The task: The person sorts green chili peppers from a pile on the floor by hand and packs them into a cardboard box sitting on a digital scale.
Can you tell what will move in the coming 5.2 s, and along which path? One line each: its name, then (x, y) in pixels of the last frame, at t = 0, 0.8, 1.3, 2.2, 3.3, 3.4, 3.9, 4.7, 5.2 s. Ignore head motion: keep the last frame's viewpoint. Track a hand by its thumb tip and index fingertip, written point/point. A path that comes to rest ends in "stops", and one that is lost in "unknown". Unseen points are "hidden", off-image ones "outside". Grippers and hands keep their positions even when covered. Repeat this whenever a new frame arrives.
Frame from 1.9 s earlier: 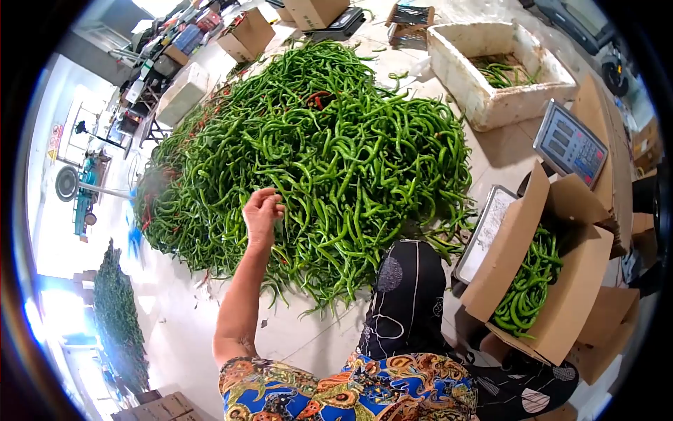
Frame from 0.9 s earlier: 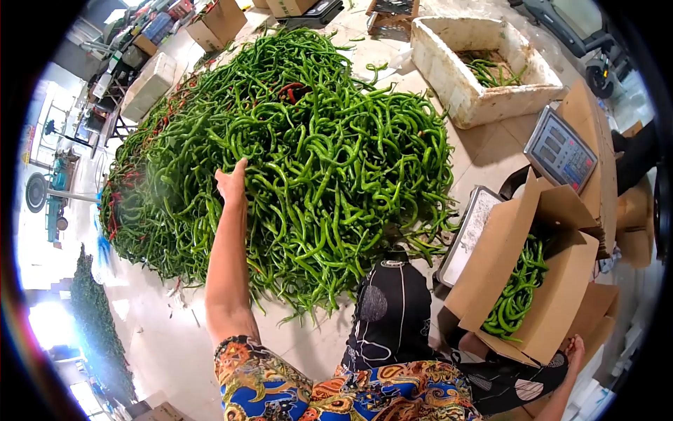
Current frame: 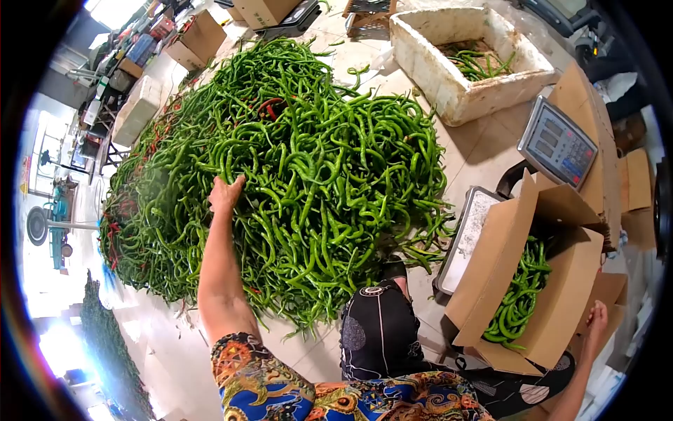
bunch of green chili peppers: (227, 172) (238, 167) (376, 169) (412, 182) (401, 184) (388, 175) (424, 189) (461, 243) (433, 227)
sprig of dark green leaves: hidden hidden (447, 271) (477, 238) (474, 295) (510, 313) hidden hidden hidden
single green chili pepper: hidden hidden hidden hidden hidden hidden hidden (514, 202) (548, 197)
left hand: (242, 177)/(223, 183) (211, 163)/(227, 144) (367, 160)/(409, 148) (414, 175)/(422, 167) (409, 173)/(418, 173) (397, 168)/(407, 163) (433, 186)/(459, 173) (487, 251)/(490, 216) (451, 227)/(449, 206)
right hand: (597, 305)/(594, 303) (518, 272)/(514, 270) (479, 284)/(469, 232) (500, 202)/(489, 195) (484, 262)/(475, 272) (519, 277)/(503, 279) (583, 275)/(584, 261) (508, 219)/(498, 197) (579, 174)/(566, 175)

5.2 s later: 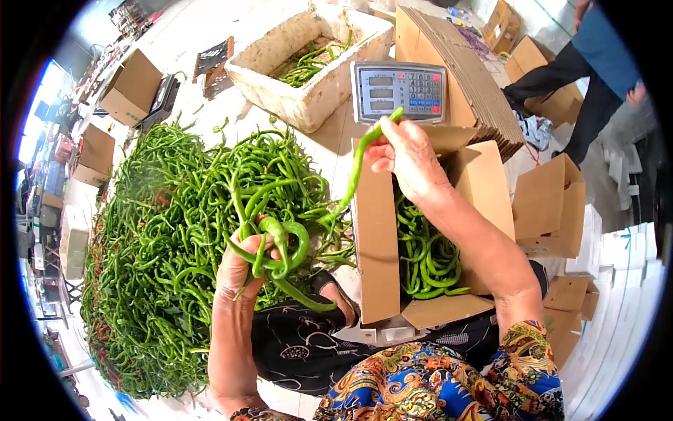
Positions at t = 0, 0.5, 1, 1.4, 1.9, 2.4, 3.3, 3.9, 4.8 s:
bunch of green chili peppers: (273, 240) (283, 227) (341, 216) (421, 187) (458, 203) (448, 200) hidden hidden hidden
left hand: (267, 237)/(267, 220) (277, 221)/(275, 205) (341, 224)/(341, 184) (422, 204)/(416, 173) (478, 196)/(455, 175) (420, 168)/(421, 148) (271, 273)/(270, 266) (215, 247)/(187, 244) (183, 286)/(162, 270)
right hand: (381, 113)/(372, 123) (341, 163)/(329, 165) (383, 207)/(366, 193) (485, 176)/(474, 157) (503, 170)/(498, 160) (473, 171)/(475, 158) (432, 190)/(429, 174) (411, 202)/(403, 192) (410, 230)/(407, 223)

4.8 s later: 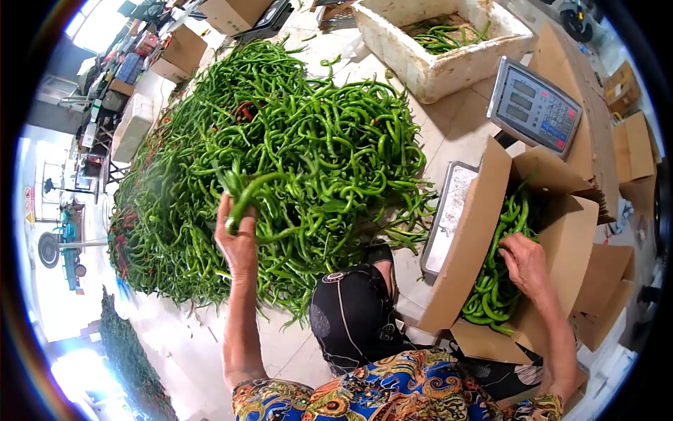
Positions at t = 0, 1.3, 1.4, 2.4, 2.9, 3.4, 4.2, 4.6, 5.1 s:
bunch of green chili peppers: (247, 198) (546, 195) (550, 212) (510, 263) (509, 250) (526, 250) (503, 240) (514, 264) (528, 265)
long thin blemished chili pepper: hidden hidden hidden hidden (514, 252) (507, 268) (554, 271) (529, 16) hidden
left hand: (250, 214)/(231, 189) (589, 269)/(583, 200) (591, 269)/(586, 216) (522, 278)/(526, 253) (534, 286)/(539, 249) (541, 259)/(543, 237) (512, 251)/(514, 238) (529, 277)/(530, 262) (546, 272)/(545, 251)
right hand: (504, 253)/(505, 246) (564, 367)/(573, 363) (569, 361)/(579, 357) (580, 294)/(581, 290) (592, 219)/(552, 217) (596, 268)/(567, 276) (588, 302)/(579, 303) (646, 134)/(619, 105) (569, 286)/(556, 252)

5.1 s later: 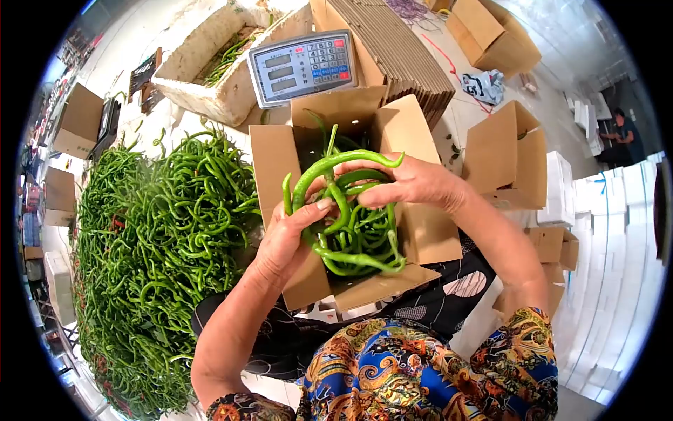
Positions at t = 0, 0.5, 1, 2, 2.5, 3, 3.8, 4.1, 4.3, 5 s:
bunch of green chili peppers: (342, 200) (377, 181) (366, 189) (356, 193) (356, 193) (356, 193) (356, 193) (356, 193) (356, 193) hidden
bunch of green chili peppers: hidden hidden hidden hidden hidden (200, 249) (211, 242) (183, 261) (158, 264) (111, 248)
left hand: (325, 199)/(334, 179) (301, 193)/(310, 185) (317, 204)/(291, 176) (242, 208)/(239, 191) (206, 272)/(173, 259) (206, 256)/(194, 243) (207, 253)/(199, 244) (167, 261)/(167, 256) (140, 267)/(139, 260) (86, 238)/(96, 219)
right hand: (357, 193)/(336, 174) (393, 162)/(384, 158) (389, 185)/(381, 178) (390, 200)/(392, 193) (341, 280)/(341, 274) (333, 277)/(332, 270) (323, 273)/(320, 264) (318, 271)/(315, 262) (318, 271)/(313, 261) (296, 251)/(287, 200)

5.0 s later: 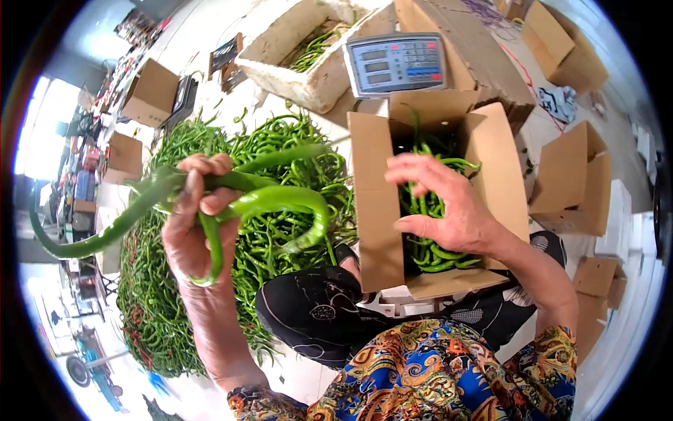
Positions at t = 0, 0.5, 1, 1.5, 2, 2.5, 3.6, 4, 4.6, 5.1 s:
bunch of green chili peppers: (216, 195) (415, 183) (454, 204) (469, 203) (447, 180) (449, 172) (446, 166) (427, 182) hidden hidden
left hand: (187, 180)/(203, 165) (434, 181)/(442, 168) (401, 177)/(402, 177) (405, 180)/(412, 173) (398, 201)/(400, 178) (412, 234)/(416, 228) (398, 216)/(394, 206) (399, 233)/(400, 221) (203, 273)/(199, 268) (250, 271)/(221, 273)
right hand: (399, 228)/(397, 181) (461, 217)/(450, 207) (495, 207)/(483, 199) (504, 194)/(491, 193) (467, 167)/(471, 146) (477, 147)/(478, 142) (485, 144)/(485, 146) (451, 174)/(449, 154) (457, 175)/(452, 160) (462, 190)/(456, 174)

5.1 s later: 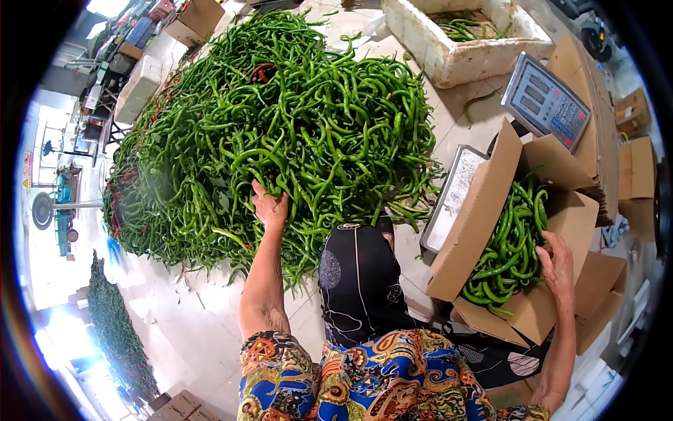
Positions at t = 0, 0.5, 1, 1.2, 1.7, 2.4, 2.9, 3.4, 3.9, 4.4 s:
bunch of green chili peppers: (265, 177) (273, 184) (256, 204) (243, 209) (228, 171) (505, 197) (545, 255) (520, 250) (519, 244) (517, 238)
left hand: (285, 194)/(252, 179) (286, 202)/(267, 191) (262, 223)/(242, 206) (255, 223)/(238, 206) (225, 185)/(207, 140) (527, 232)/(525, 158) (561, 283)/(567, 239) (560, 237)/(555, 221) (547, 208)/(549, 209) (548, 208)/(554, 199)
right hand: (542, 250)/(545, 234) (532, 253)/(535, 241) (524, 246)/(525, 230) (519, 249)/(521, 232) (525, 262)/(526, 246) (596, 263)/(599, 255) (578, 287)/(599, 249) (554, 281)/(557, 257) (589, 268)/(587, 254) (585, 266)/(580, 252)

